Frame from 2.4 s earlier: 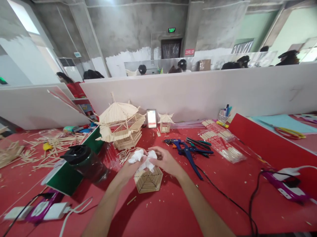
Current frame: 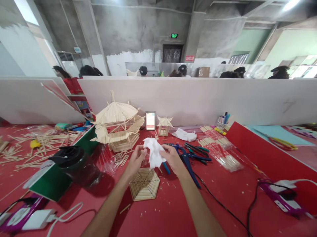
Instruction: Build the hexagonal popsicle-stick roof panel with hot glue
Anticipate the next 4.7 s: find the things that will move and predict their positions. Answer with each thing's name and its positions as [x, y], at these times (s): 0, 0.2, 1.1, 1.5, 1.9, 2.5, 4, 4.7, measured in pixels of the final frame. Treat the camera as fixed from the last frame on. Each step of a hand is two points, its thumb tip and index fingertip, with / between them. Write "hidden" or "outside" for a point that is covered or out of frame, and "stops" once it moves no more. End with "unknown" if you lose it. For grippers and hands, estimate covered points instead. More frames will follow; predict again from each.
white tissue: [154, 152] [148, 159] [145, 160] [164, 152] [152, 166] [180, 135] stops
short wooden stick: hidden hidden hidden hidden hidden [150, 160] [145, 165] [146, 164]
left hand: [148, 151]/[147, 150] [149, 155]/[149, 152] [151, 164]/[153, 149] [154, 156]/[152, 150] [156, 165]/[153, 150] [143, 159]/[145, 156] [141, 166]/[143, 168] [136, 166]/[144, 168]
right hand: [156, 153]/[153, 151] [152, 159]/[147, 158] [145, 164]/[143, 165] [167, 148]/[166, 149] [148, 166]/[151, 162] [182, 136]/[178, 133] [151, 166]/[149, 168] [154, 166]/[149, 167]

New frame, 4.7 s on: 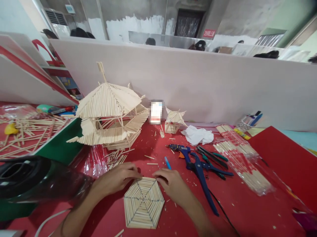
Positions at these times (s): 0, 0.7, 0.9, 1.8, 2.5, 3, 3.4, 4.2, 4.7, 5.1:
short wooden stick: [148, 178] [148, 177] [147, 178] [149, 177] [149, 176] [148, 175] [143, 171] [141, 171] [140, 172] [139, 174]
blue long-handled cutter: [199, 168] [199, 168] [199, 168] [199, 168] [199, 168] [199, 168] [202, 166] [152, 169] stops
left hand: [134, 176]/[144, 179] [136, 174]/[145, 174] [134, 175]/[145, 173] [138, 175]/[144, 178] [140, 180]/[145, 178] [148, 178]/[147, 181] [146, 169]/[144, 172] [146, 168]/[145, 168] [146, 167]/[144, 168] [145, 169]/[143, 171]
right hand: [158, 178]/[150, 178] [155, 179]/[152, 181] [156, 179]/[153, 181] [159, 177]/[155, 176] [156, 175]/[150, 173] [171, 166]/[174, 151] [202, 171]/[209, 163] [155, 173]/[151, 178] [155, 174]/[150, 177] [154, 176]/[150, 178]

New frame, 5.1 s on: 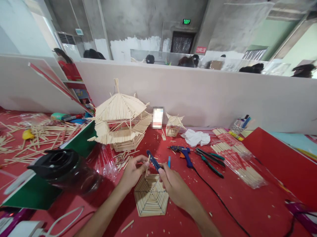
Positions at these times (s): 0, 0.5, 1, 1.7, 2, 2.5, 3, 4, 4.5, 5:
short wooden stick: [148, 165] [146, 164] [152, 171] [153, 173] [155, 172] [152, 173] [153, 174] stops
blue long-handled cutter: [156, 164] [158, 161] [212, 163] [209, 169] stops
left hand: [152, 162]/[150, 165] [151, 161]/[148, 164] [149, 171]/[153, 172] [153, 173]/[156, 176] [154, 174]/[157, 175] [144, 169]/[148, 172] [145, 171]/[149, 175] stops
right hand: [160, 168]/[156, 172] [163, 164]/[160, 170] [208, 166]/[215, 165] [174, 173]/[169, 167] [160, 175]/[157, 174] [158, 173]/[155, 176] [160, 172]/[156, 175] [162, 173]/[157, 174] stops

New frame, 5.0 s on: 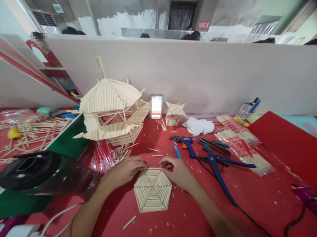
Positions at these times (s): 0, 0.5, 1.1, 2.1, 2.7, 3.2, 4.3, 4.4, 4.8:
short wooden stick: [154, 169] [154, 167] [154, 168] [151, 162] [148, 157] [148, 159] [139, 151] stops
blue hot glue gun: [185, 141] [185, 141] [185, 141] [185, 141] [185, 140] [181, 141] [174, 150] [177, 149] [176, 142]
left hand: [142, 167]/[149, 170] [141, 166]/[149, 171] [141, 170]/[148, 171] [142, 162]/[144, 165] [139, 158]/[140, 161] [139, 161]/[140, 164] [134, 158]/[134, 161] stops
right hand: [162, 168]/[159, 167] [162, 167]/[160, 167] [163, 168]/[159, 169] [168, 154]/[167, 153] [192, 151]/[192, 146] [188, 150]/[190, 144] [170, 164]/[172, 157] [174, 161]/[173, 156] [177, 153]/[177, 152]

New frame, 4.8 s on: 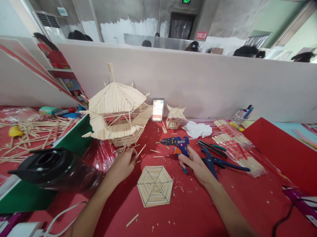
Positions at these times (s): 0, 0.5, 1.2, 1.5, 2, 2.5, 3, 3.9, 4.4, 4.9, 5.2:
blue hot glue gun: [178, 144] [168, 159] [163, 162] [162, 162] [164, 162] [163, 162] [165, 162] [168, 162] [172, 162] [182, 163] [178, 164]
right hand: [179, 153]/[179, 153] [169, 164]/[167, 165] [161, 165]/[167, 170] [160, 165]/[165, 170] [164, 166]/[166, 170] [161, 165]/[167, 168] [164, 165]/[170, 169] [167, 165]/[173, 169] [170, 164]/[175, 169] [182, 164]/[185, 169] [176, 166]/[182, 170]

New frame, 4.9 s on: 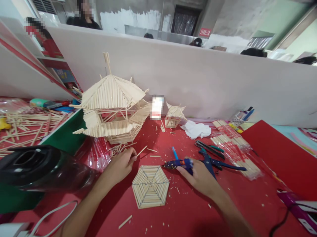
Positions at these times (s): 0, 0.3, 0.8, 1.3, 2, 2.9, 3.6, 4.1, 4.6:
short wooden stick: [141, 152] [141, 151] [141, 152] [141, 153] [139, 151] [146, 152] [153, 159] [153, 160] [151, 164]
blue hot glue gun: [179, 165] [175, 165] [171, 164] [173, 163] [174, 166] [183, 134] [178, 140] stops
left hand: [134, 157]/[134, 159] [134, 156]/[134, 159] [134, 157]/[134, 159] [133, 158]/[134, 160] [133, 155]/[133, 158] [138, 155]/[139, 158] [143, 159]/[147, 160] [143, 160]/[147, 160] [142, 161]/[146, 162]
right hand: [179, 165]/[182, 170] [174, 167]/[179, 171] [168, 166]/[174, 170] [171, 166]/[175, 170] [179, 161]/[177, 171] [185, 143]/[185, 143] [160, 159]/[157, 161] [163, 157]/[162, 160] [160, 162]/[159, 166]

